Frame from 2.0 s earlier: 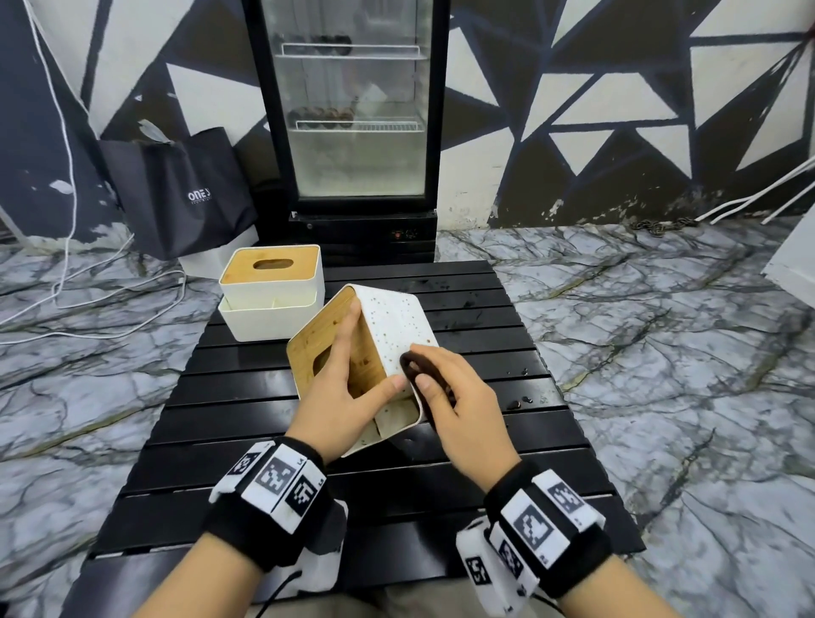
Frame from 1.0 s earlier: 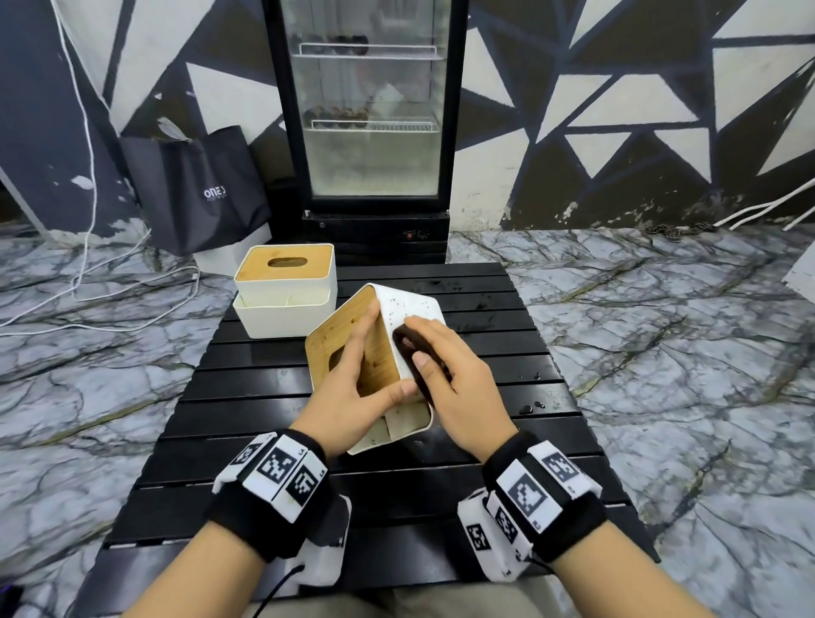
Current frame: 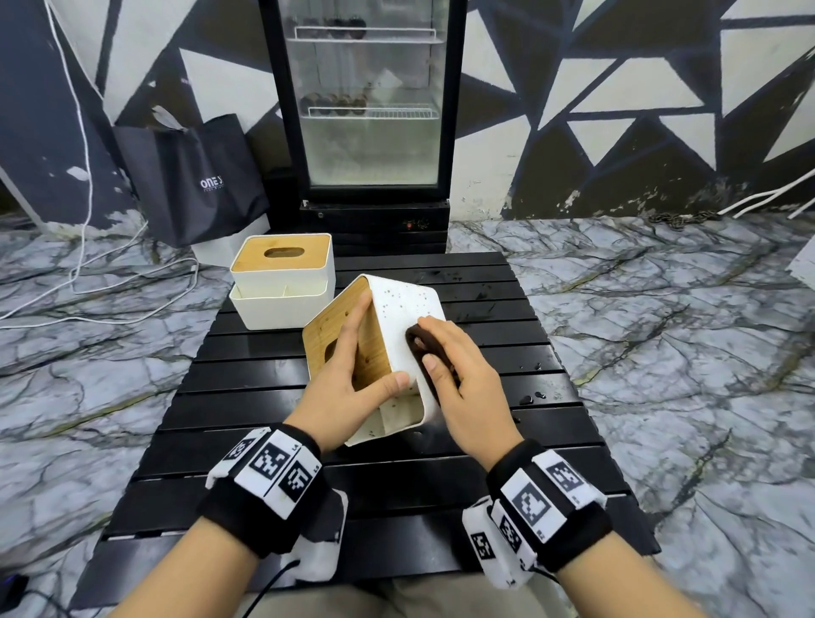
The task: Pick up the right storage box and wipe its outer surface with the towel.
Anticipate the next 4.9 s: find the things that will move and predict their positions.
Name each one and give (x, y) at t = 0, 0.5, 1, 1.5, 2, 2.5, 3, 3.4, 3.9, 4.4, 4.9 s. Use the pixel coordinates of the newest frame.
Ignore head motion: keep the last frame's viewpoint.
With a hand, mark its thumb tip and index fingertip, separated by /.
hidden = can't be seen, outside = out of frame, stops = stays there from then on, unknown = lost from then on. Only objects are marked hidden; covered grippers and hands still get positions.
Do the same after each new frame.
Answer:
dark brown towel: (427, 349) (422, 339) (427, 313) (405, 315) (402, 307) (415, 303) (428, 353) (431, 364) (416, 353) (407, 330) (407, 311)
left hand: (409, 376)/(368, 286) (409, 369)/(365, 288) (411, 374)/(372, 289) (413, 371)/(375, 285) (414, 367)/(377, 283) (418, 367)/(377, 283) (402, 349)/(351, 273) (404, 350)/(357, 274) (410, 360)/(368, 277) (413, 367)/(371, 279) (416, 373)/(378, 282)
right hand: (428, 357)/(419, 321) (423, 350)/(416, 311) (431, 320)/(421, 284) (406, 326)/(394, 287) (404, 312)/(390, 276) (416, 307)/(403, 274) (427, 366)/(414, 332) (430, 375)/(421, 341) (414, 365)/(405, 328) (411, 338)/(399, 301) (413, 322)/(401, 282)

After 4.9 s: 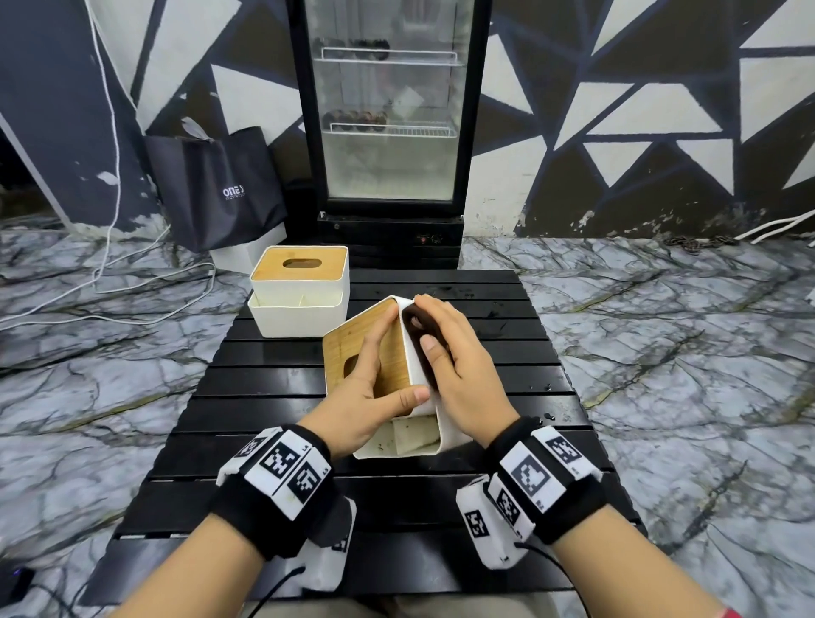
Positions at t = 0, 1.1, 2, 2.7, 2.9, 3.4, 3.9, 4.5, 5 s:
white storage box with wooden lid: (396, 376) (395, 380) (407, 407) (389, 392) (387, 387) (395, 385) (395, 383) (392, 384) (399, 383)
dark brown towel: (422, 329) (434, 376) (460, 342) (453, 387) (452, 382) (441, 392) (433, 382) (409, 384) (413, 419)
left hand: (429, 390)/(396, 299) (425, 394)/(390, 302) (406, 442)/(367, 323) (405, 395)/(370, 332) (400, 407)/(368, 329) (417, 413)/(386, 332) (414, 409)/(384, 331) (403, 412)/(380, 331) (389, 385)/(373, 318)
right hand: (427, 339)/(417, 300) (437, 393)/(431, 349) (461, 341)/(448, 305) (449, 386)/(441, 357) (449, 382)/(440, 355) (441, 396)/(430, 363) (429, 383)/(418, 353) (409, 391)/(396, 359) (419, 435)/(403, 396)

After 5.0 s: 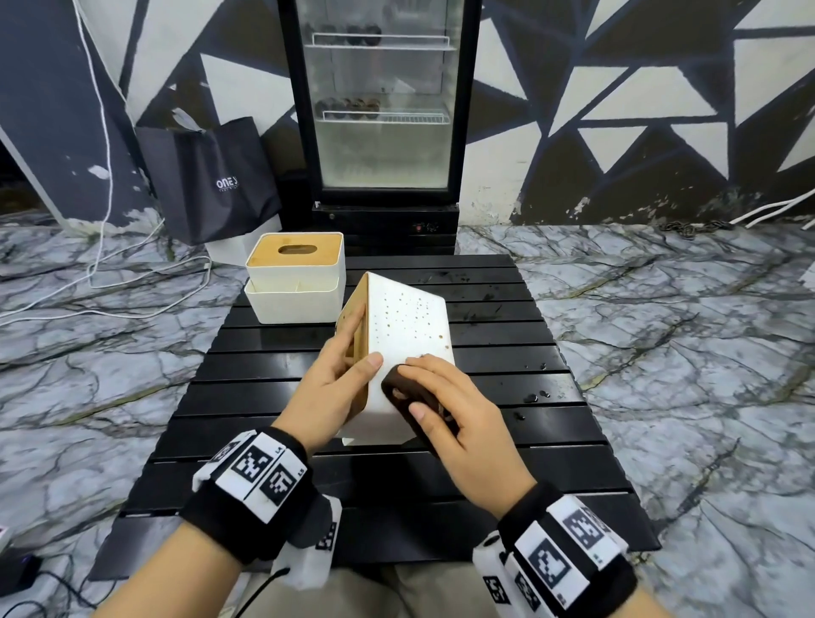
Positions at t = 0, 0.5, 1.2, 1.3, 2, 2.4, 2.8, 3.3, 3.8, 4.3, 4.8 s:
dark brown towel: (409, 391) (427, 343) (431, 345) (441, 334) (401, 330) (405, 331) (408, 329) (407, 314) (426, 315) (442, 318) (409, 338)
left hand: (385, 359)/(368, 295) (388, 368)/(369, 302) (388, 368)/(370, 302) (389, 367)/(374, 302) (392, 366)/(375, 302) (402, 361)/(379, 302) (400, 359)/(384, 298) (408, 362)/(386, 298) (409, 363)/(395, 299) (405, 355)/(380, 296) (405, 358)/(384, 294)
right hand: (415, 406)/(400, 370) (431, 352)/(419, 322) (434, 350)/(421, 321) (442, 334)/(431, 308) (403, 338)/(393, 306) (406, 336)/(394, 307) (407, 337)/(397, 306) (409, 319)/(395, 290) (427, 321)/(415, 291) (443, 326)/(435, 297) (413, 348)/(403, 315)

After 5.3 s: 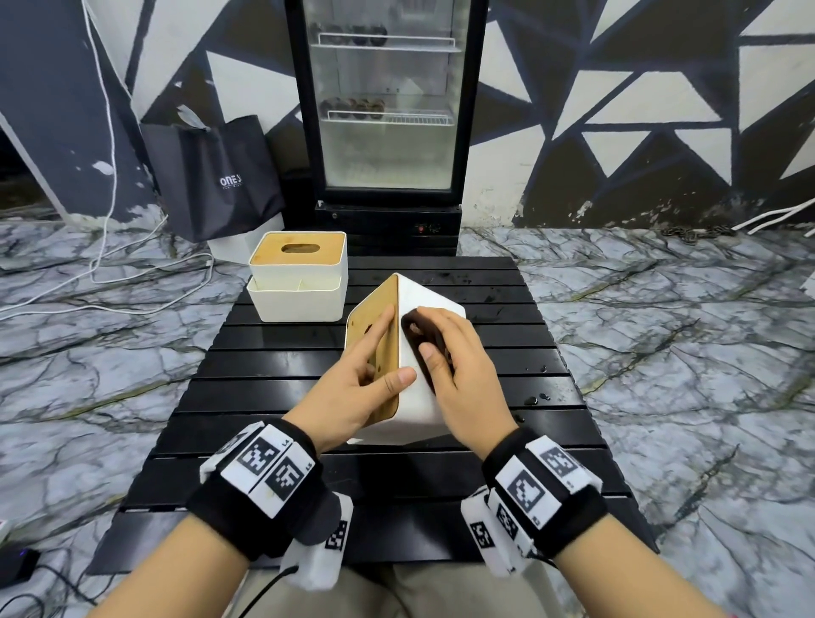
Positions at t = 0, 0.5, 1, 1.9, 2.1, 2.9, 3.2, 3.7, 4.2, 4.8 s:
white storage box with wooden lid: (405, 361) (411, 363) (413, 365) (404, 383) (400, 379) (392, 358) stops
dark brown towel: (423, 335) (430, 323) (426, 308) (466, 338) (461, 355) (425, 353) (431, 351) (416, 341) (404, 322) (413, 321)
left hand: (414, 367)/(395, 299) (414, 372)/(401, 302) (417, 382)/(400, 306) (408, 405)/(405, 321) (403, 371)/(388, 312) (407, 372)/(379, 299) (409, 374)/(383, 300) (410, 374)/(387, 298) (406, 368)/(384, 296) (416, 375)/(392, 297)
right hand: (425, 346)/(418, 312) (431, 332)/(423, 299) (430, 312)/(416, 282) (464, 335)/(456, 303) (460, 355)/(451, 323) (427, 359)/(418, 328) (431, 352)/(421, 324) (419, 348)/(408, 317) (409, 325)/(396, 299) (414, 324)/(400, 297)

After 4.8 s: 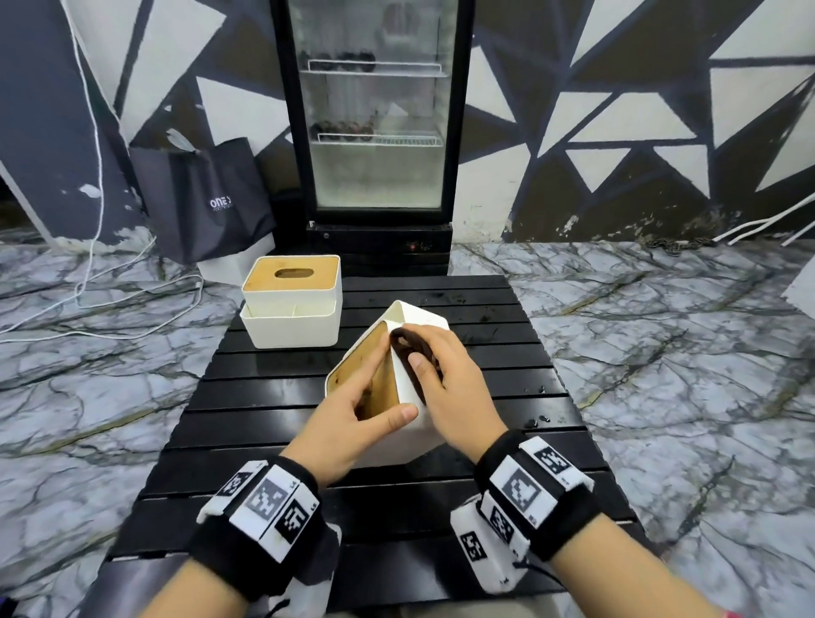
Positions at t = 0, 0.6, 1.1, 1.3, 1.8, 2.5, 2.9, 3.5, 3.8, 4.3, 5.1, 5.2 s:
white storage box with wooden lid: (392, 385) (400, 384) (407, 388) (412, 388) (411, 395) (421, 396) (413, 391) (411, 390) (412, 392) (408, 404) (392, 411) (404, 418)
dark brown towel: (413, 350) (427, 385) (427, 386) (441, 388) (438, 341) (459, 331) (416, 377) (407, 394) (421, 351) (443, 327) (447, 342) (473, 339)
left hand: (418, 408)/(391, 327) (420, 416)/(399, 334) (410, 422)/(400, 340) (401, 419)/(403, 340) (396, 421)/(405, 344) (405, 419)/(413, 344) (399, 413)/(402, 339) (397, 414)/(399, 339) (397, 419)/(401, 341) (370, 429)/(391, 350) (408, 426)/(366, 330) (401, 441)/(371, 348)
right hand: (414, 354)/(399, 327) (431, 399)/(414, 365) (428, 399)/(414, 365) (447, 400)/(433, 364) (445, 353)/(432, 321) (462, 340)/(452, 308) (427, 391)/(415, 353) (416, 408)/(402, 369) (430, 360)/(414, 329) (447, 331)/(428, 303) (443, 341)/(426, 312) (470, 337)/(454, 307)

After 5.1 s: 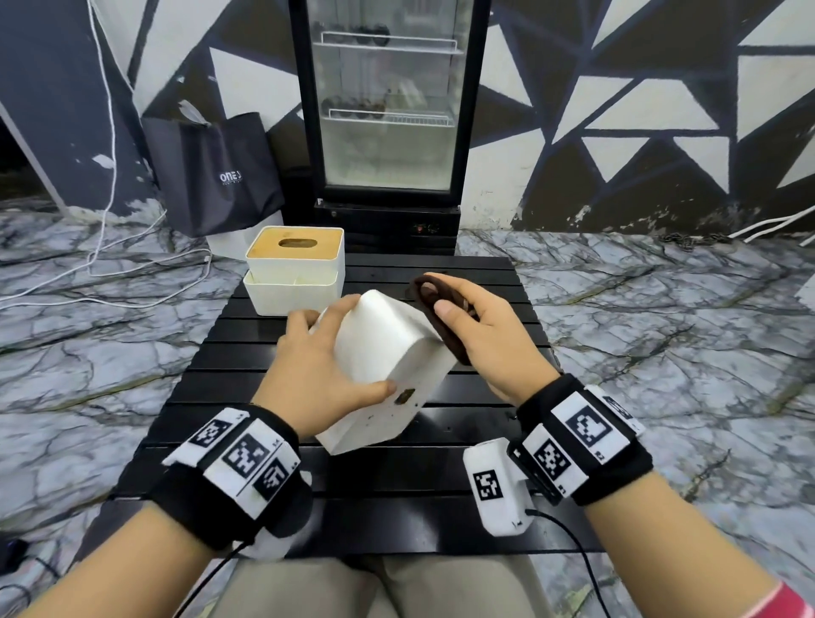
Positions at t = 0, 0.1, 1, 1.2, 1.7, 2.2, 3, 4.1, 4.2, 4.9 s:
white storage box with wooden lid: (383, 370) (394, 377) (430, 391) (429, 393) (426, 394) (423, 395) (422, 392) (421, 384) (424, 385) (433, 381)
dark brown towel: (439, 305) (466, 304) (474, 333) (478, 345) (475, 347) (439, 338) (435, 336) (424, 337) (430, 331) (435, 351)
left hand: (398, 384)/(361, 291) (390, 399)/(366, 308) (412, 394)/(400, 332) (410, 397)/(401, 336) (410, 396)/(400, 338) (411, 398)/(400, 339) (413, 395)/(403, 336) (423, 391)/(400, 334) (426, 390)/(403, 334) (429, 390)/(414, 332)
right hand: (436, 304)/(421, 274) (464, 302)/(449, 272) (474, 330)/(461, 302) (479, 346)/(465, 316) (477, 351)/(463, 320) (447, 344)/(436, 314) (444, 341)/(433, 314) (431, 341)/(419, 314) (436, 335)/(424, 309) (441, 359)/(417, 334)

